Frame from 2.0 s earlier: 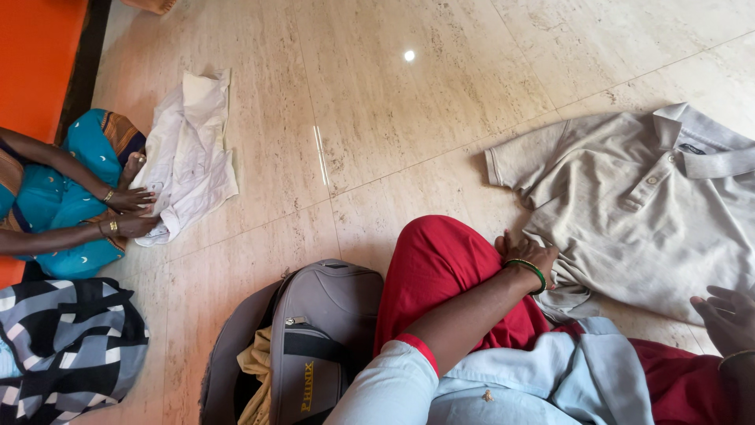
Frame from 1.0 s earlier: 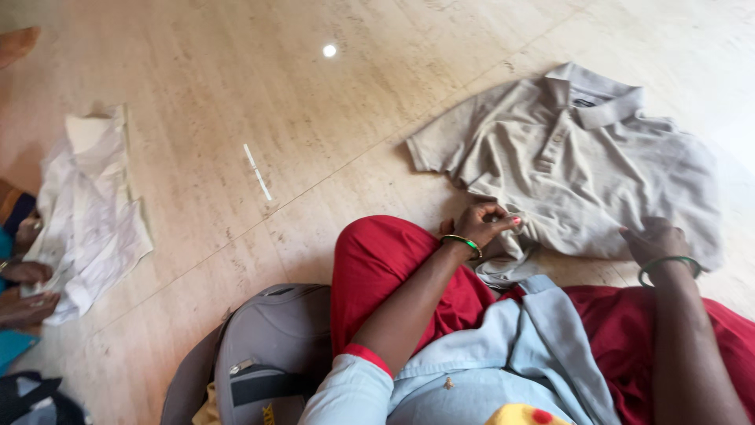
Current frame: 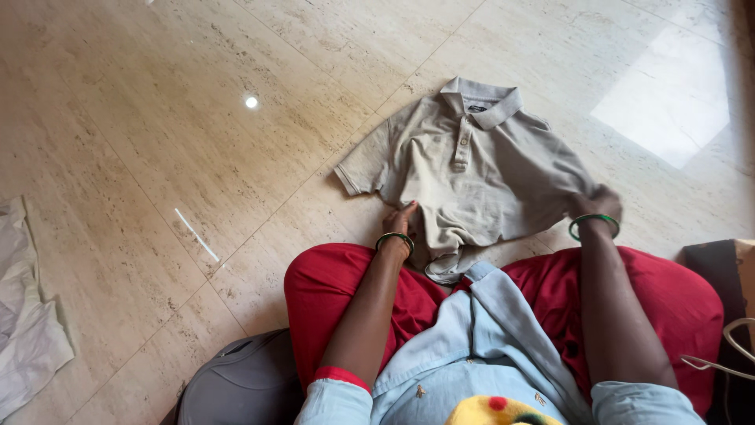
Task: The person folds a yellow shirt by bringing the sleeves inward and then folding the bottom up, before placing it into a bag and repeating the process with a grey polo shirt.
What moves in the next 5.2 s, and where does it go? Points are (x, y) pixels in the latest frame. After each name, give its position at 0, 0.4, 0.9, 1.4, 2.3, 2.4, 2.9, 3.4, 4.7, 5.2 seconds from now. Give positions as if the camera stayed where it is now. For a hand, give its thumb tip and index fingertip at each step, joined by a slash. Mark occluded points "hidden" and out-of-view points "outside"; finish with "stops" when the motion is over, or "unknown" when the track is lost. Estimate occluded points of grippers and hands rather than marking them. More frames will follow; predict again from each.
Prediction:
grey polo shirt: (472, 183) (497, 195) (508, 205) (501, 216) (506, 223) (504, 219) (486, 174) (479, 168) (483, 167) (489, 183)
left hand: (417, 203)/(409, 214) (442, 230)/(436, 212) (467, 187)/(460, 196) (459, 178)/(451, 168) (464, 205)/(458, 222) (458, 175)/(456, 184) (444, 192)/(423, 184) (415, 183)/(392, 173) (443, 209)/(461, 214) (404, 197)/(423, 192)
right hand: (579, 198)/(595, 200) (551, 194)/(564, 164) (529, 155)/(536, 151) (490, 176)/(513, 149) (485, 191)/(497, 165) (489, 176)/(501, 152) (509, 176)/(523, 160) (499, 185)/(512, 158) (503, 191)/(475, 197) (548, 201)/(528, 193)

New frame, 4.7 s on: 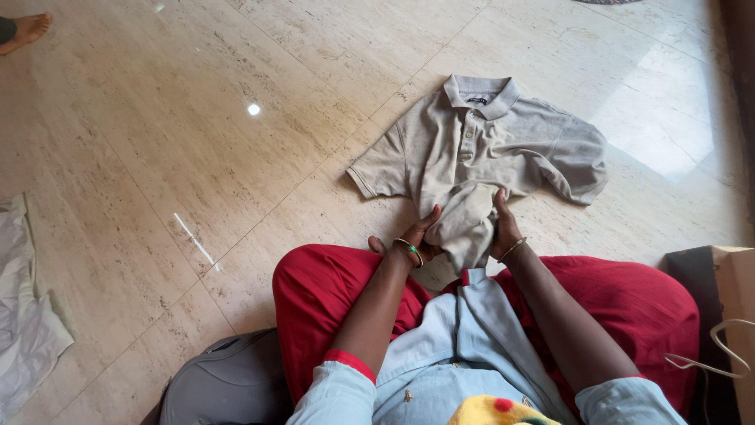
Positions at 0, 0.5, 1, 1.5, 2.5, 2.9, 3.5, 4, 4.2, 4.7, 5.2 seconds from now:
grey polo shirt: (478, 171) (482, 186) (483, 188) (481, 185) (475, 185) (475, 183) (473, 182) (477, 185) (482, 189) (483, 186) (484, 176)
left hand: (438, 209)/(456, 216) (402, 196)/(419, 194) (362, 214)/(351, 199) (406, 255)/(404, 223) (398, 236)/(408, 214) (413, 238)/(413, 222) (409, 235)/(411, 219) (401, 216)/(387, 198) (400, 214)/(394, 202) (435, 240)/(417, 198) (478, 250)/(470, 228)
right hand: (495, 194)/(469, 200) (537, 203)/(519, 196) (622, 220)/(631, 212) (532, 237)/(550, 195) (517, 234)/(511, 223) (511, 236)/(509, 222) (513, 233)/(510, 219) (588, 228)/(600, 220) (585, 234)/(599, 223) (556, 226)/(597, 205) (462, 281)/(498, 225)

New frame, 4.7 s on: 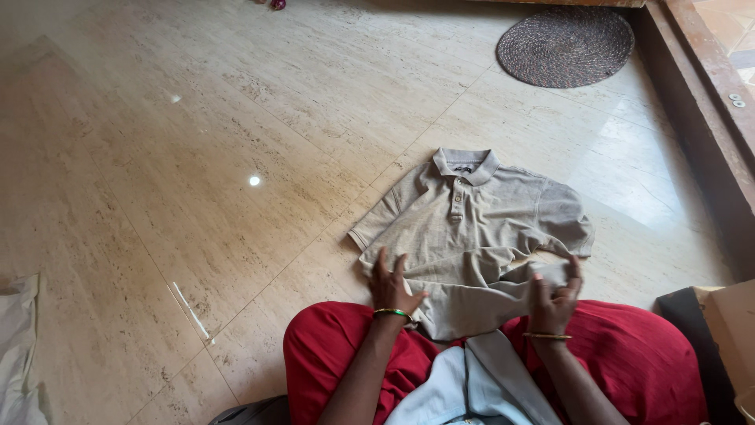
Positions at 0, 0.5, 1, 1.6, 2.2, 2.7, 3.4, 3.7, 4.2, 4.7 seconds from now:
grey polo shirt: (466, 242) (467, 232) (466, 237) (445, 246) (454, 247) (469, 172) (452, 190) (435, 206) (426, 202) (427, 214)
left hand: (426, 296)/(406, 255) (467, 303)/(458, 282) (423, 281)/(428, 280) (322, 245)/(350, 220) (299, 154)/(318, 157) (254, 157)/(258, 169) (341, 258)/(338, 257) (300, 234)/(287, 230) (446, 334)/(435, 288) (362, 266)/(371, 250)
right hand: (537, 277)/(571, 256) (454, 335)/(483, 277) (446, 325)/(471, 286) (555, 270)/(546, 260) (579, 216)/(583, 215) (732, 223)/(736, 197) (523, 291)/(518, 288) (468, 293)/(458, 291) (550, 237)/(539, 217) (491, 271)/(494, 271)

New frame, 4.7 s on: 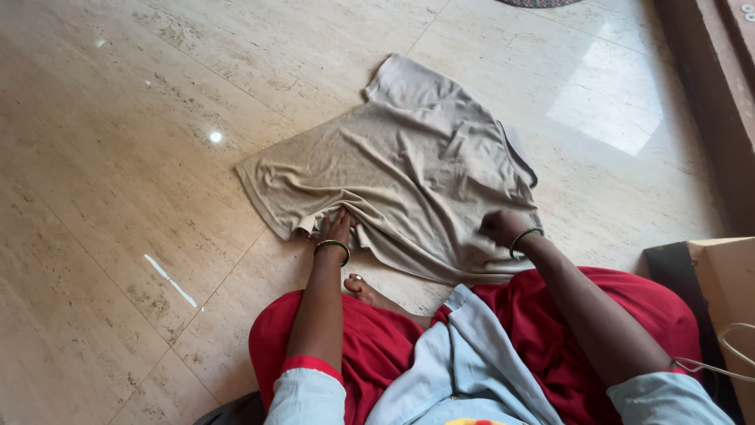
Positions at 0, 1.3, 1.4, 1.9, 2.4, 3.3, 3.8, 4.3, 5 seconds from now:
grey polo shirt: (407, 177) (454, 149) (449, 150) (445, 166) (434, 181) (431, 167) (437, 189) (437, 193) (432, 184)
left hand: (343, 241)/(351, 222) (355, 236)/(346, 214) (353, 240)/(347, 218) (328, 247)/(328, 238) (296, 261)/(297, 257) (298, 195)/(286, 192) (296, 244)/(272, 232) (298, 222)/(281, 206) (283, 214)/(264, 202)
right hand: (481, 235)/(484, 234) (503, 218)/(514, 194) (503, 268)/(515, 232) (542, 254)/(541, 244) (563, 270)/(564, 269) (535, 133)/(546, 116) (574, 228)/(582, 223) (514, 176)/(540, 149) (526, 144)/(526, 135)

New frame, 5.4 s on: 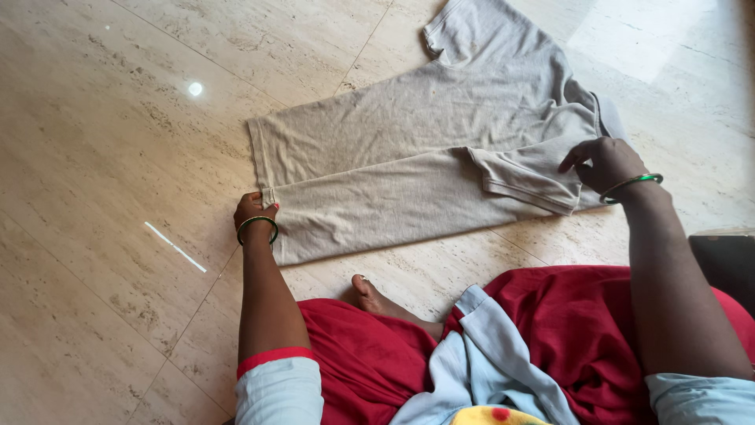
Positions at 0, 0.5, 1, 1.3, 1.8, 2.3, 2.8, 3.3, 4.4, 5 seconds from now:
grey polo shirt: (448, 151) (458, 149) (456, 150) (452, 143) (449, 146) (449, 146) (450, 176) (452, 179) (458, 203) (464, 203)
left hand: (278, 207)/(258, 197) (276, 200)/(261, 210) (278, 219)/(267, 230) (287, 237)/(261, 232) (286, 246)/(266, 238) (287, 252)/(274, 256) (262, 220)/(236, 211) (296, 176)/(270, 127) (281, 255)/(269, 246) (285, 265)/(270, 252)
right hand: (567, 179)/(555, 177) (500, 187)/(506, 176) (489, 210)/(484, 199) (547, 200)/(549, 179) (552, 185)/(553, 174) (507, 222)/(509, 193) (506, 191)/(514, 182) (492, 62)/(525, 16) (521, 226)/(526, 184) (554, 198)/(559, 185)

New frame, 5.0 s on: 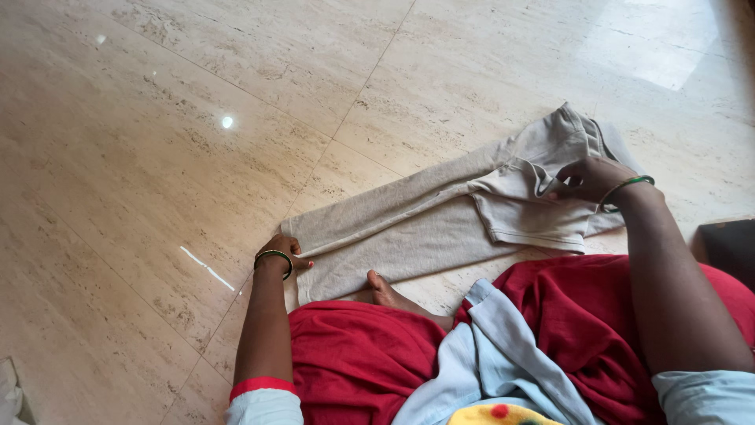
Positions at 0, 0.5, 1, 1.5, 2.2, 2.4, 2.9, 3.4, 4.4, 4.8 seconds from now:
grey polo shirt: (472, 207) (468, 210) (473, 212) (470, 214) (473, 208) (470, 207) (477, 207) (471, 209) (510, 192) (519, 193)
left hand: (307, 270)/(294, 258) (305, 267)/(290, 256) (306, 271)/(294, 262) (313, 247)/(307, 244) (298, 231)/(288, 221) (285, 226)/(275, 226) (308, 244)/(286, 258) (309, 253)/(286, 214) (390, 210)/(369, 175) (445, 222)/(414, 177)
right hand: (556, 195)/(560, 184) (543, 140)/(572, 111) (571, 146)/(582, 120) (509, 148)/(518, 130) (474, 184)/(483, 141) (472, 187)/(479, 152) (454, 208)/(457, 168) (443, 221)/(443, 181) (449, 195)/(446, 175) (441, 202)/(457, 175)

